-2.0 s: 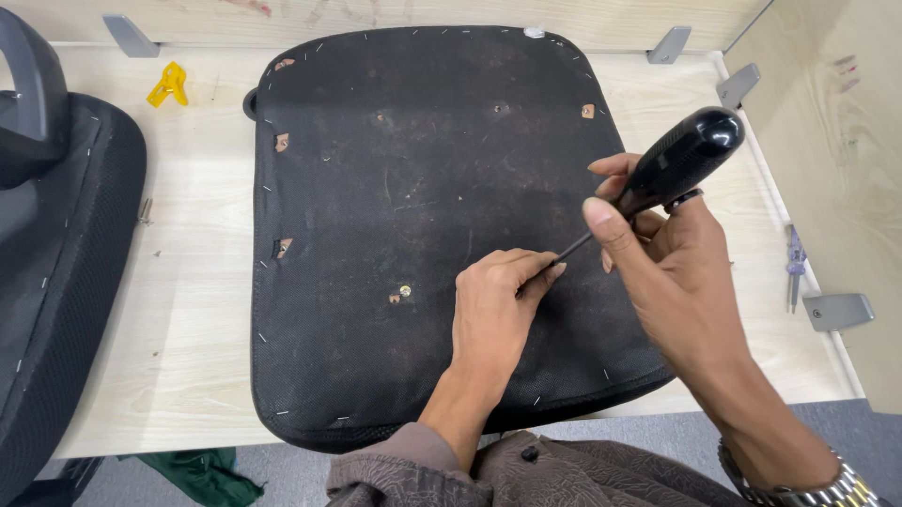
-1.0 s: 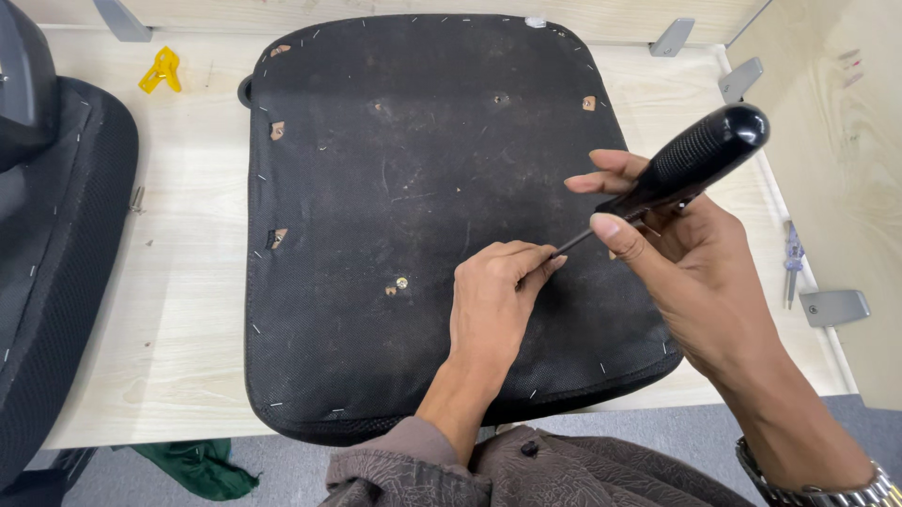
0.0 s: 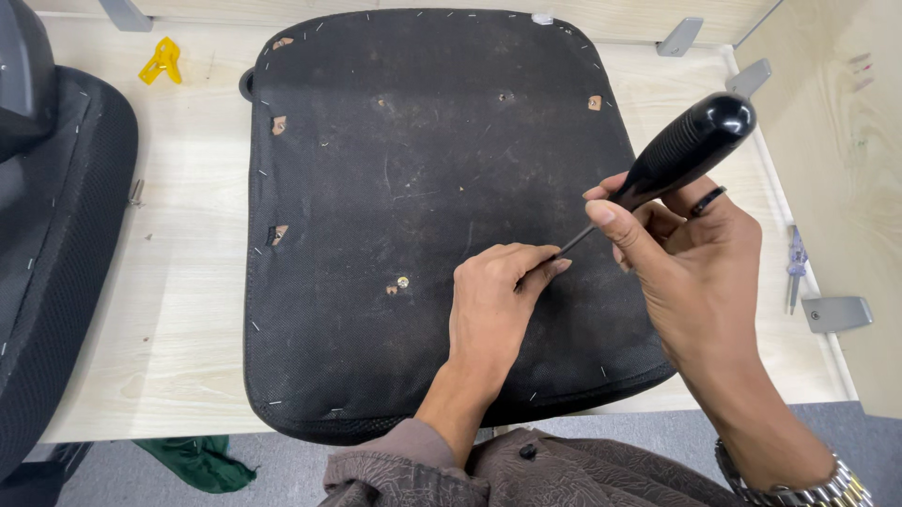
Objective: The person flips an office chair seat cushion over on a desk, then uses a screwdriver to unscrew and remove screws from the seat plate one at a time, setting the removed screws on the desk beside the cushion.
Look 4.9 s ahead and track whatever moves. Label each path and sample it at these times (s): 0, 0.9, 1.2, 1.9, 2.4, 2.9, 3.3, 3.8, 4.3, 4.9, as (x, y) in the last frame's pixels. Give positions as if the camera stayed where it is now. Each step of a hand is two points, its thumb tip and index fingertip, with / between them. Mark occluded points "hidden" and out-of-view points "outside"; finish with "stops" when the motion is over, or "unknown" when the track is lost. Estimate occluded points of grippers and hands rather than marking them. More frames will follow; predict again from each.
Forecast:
right hand: (594, 210)/(604, 191) (603, 216)/(626, 193) (585, 221)/(624, 209) (597, 222)/(597, 197) (572, 229)/(597, 218) (592, 222)/(591, 206) (565, 222)/(611, 223) (598, 224)/(604, 200) (570, 228)/(602, 214) (591, 226)/(603, 210)

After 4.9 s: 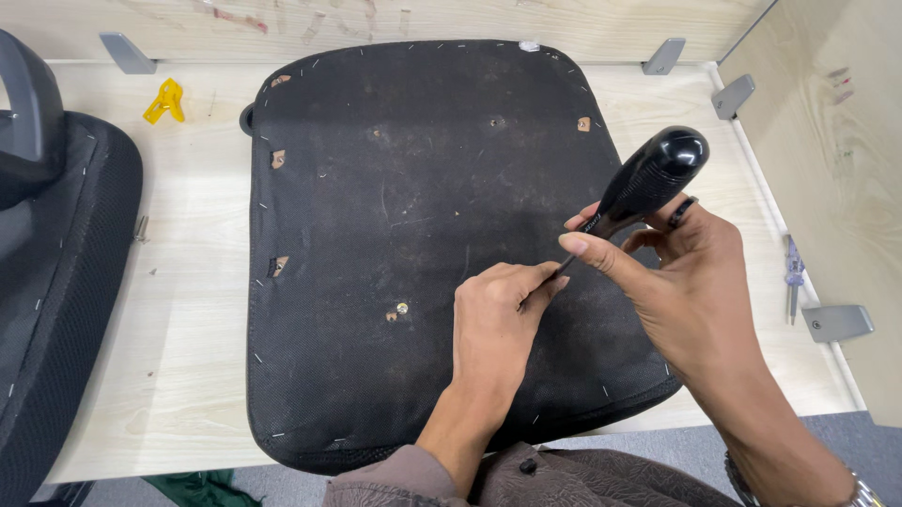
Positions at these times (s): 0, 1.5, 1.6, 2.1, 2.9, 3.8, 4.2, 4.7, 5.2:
black-handled screwdriver: (629, 194) (624, 181) (622, 182) (610, 193) (609, 178) (625, 186) (621, 186) (625, 191) (622, 183)
right hand: (574, 245)/(586, 229) (582, 235)/(584, 202) (570, 241)/(586, 219) (576, 247)/(566, 207) (567, 237)/(568, 206) (560, 244)/(590, 220) (579, 240)/(565, 211) (590, 229)/(580, 180) (583, 239)/(580, 210)

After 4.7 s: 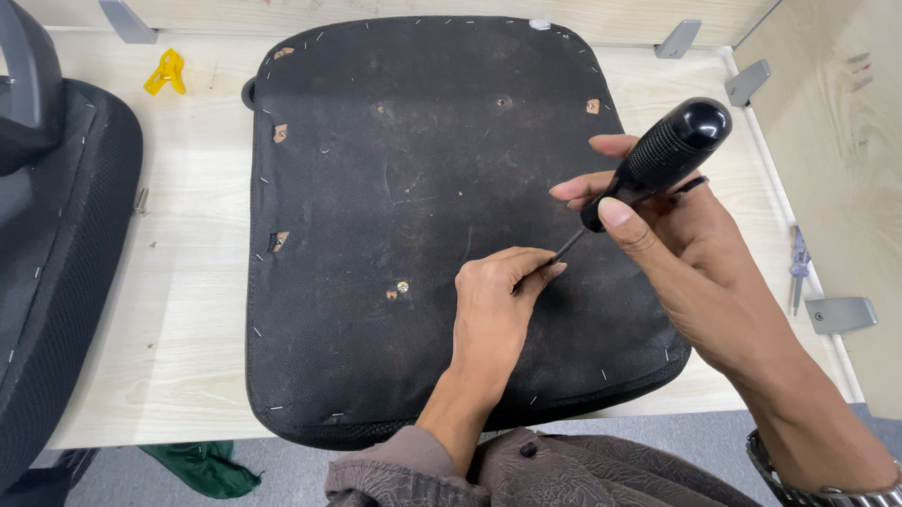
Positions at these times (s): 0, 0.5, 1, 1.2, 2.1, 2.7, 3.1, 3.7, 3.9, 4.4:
black-handled screwdriver: (643, 170) (640, 162) (629, 154) (623, 152) (644, 165) (640, 157) (639, 160) (633, 169) (632, 164) (651, 164)
right hand: (606, 207)/(598, 158) (597, 219)/(595, 189) (581, 207)/(593, 175) (598, 213)/(595, 176) (584, 213)/(611, 191) (588, 211)/(605, 187) (593, 216)/(592, 184) (583, 216)/(586, 187) (601, 215)/(590, 171) (611, 210)/(604, 181)

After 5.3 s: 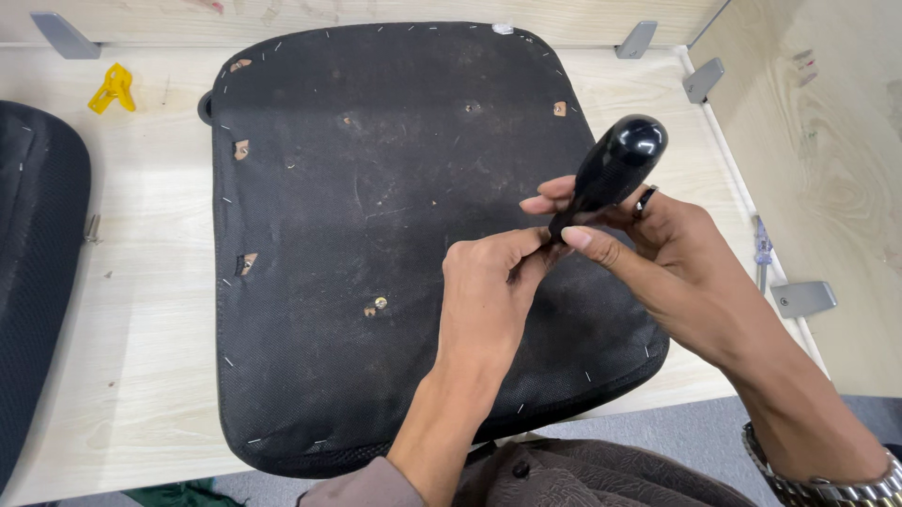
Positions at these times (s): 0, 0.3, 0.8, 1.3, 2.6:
black-handled screwdriver: (596, 183) (616, 189) (605, 184) (596, 170) (621, 203)
right hand: (576, 237)/(553, 199) (566, 241)/(566, 223) (575, 232)/(570, 205) (564, 225)/(550, 204) (588, 249)/(577, 215)

